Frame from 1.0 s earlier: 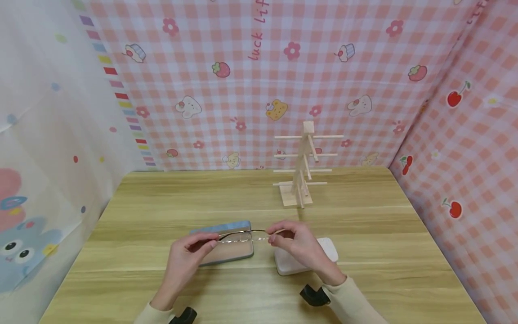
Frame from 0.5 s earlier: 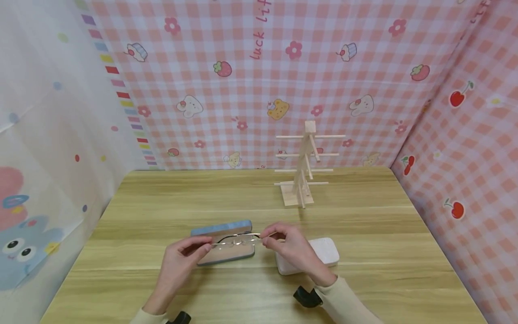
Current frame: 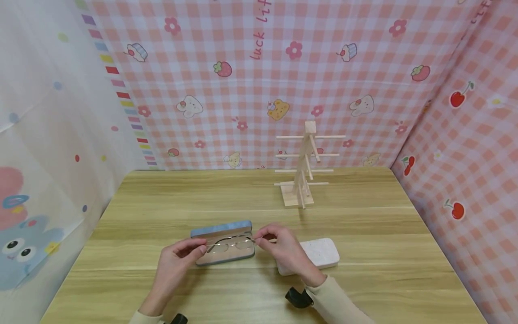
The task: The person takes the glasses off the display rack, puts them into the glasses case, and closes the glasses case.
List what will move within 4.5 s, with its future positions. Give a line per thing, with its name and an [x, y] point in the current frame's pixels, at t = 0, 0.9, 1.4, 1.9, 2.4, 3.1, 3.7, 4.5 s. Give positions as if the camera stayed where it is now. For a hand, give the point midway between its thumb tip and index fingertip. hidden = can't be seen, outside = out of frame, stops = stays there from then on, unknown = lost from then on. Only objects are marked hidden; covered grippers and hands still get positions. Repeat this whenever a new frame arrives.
left hand: [208, 241] [204, 239] [204, 242] [203, 243] [199, 241] [190, 223] [199, 224] [200, 229]
right hand: [254, 236] [250, 236] [248, 236] [246, 237] [249, 235] [246, 216] [241, 220] [241, 225]

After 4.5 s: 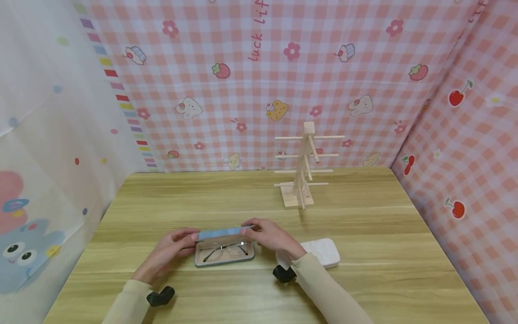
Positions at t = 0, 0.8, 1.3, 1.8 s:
left hand: [200, 230] [202, 240] [203, 244] [203, 246]
right hand: [241, 226] [240, 237] [240, 241] [241, 243]

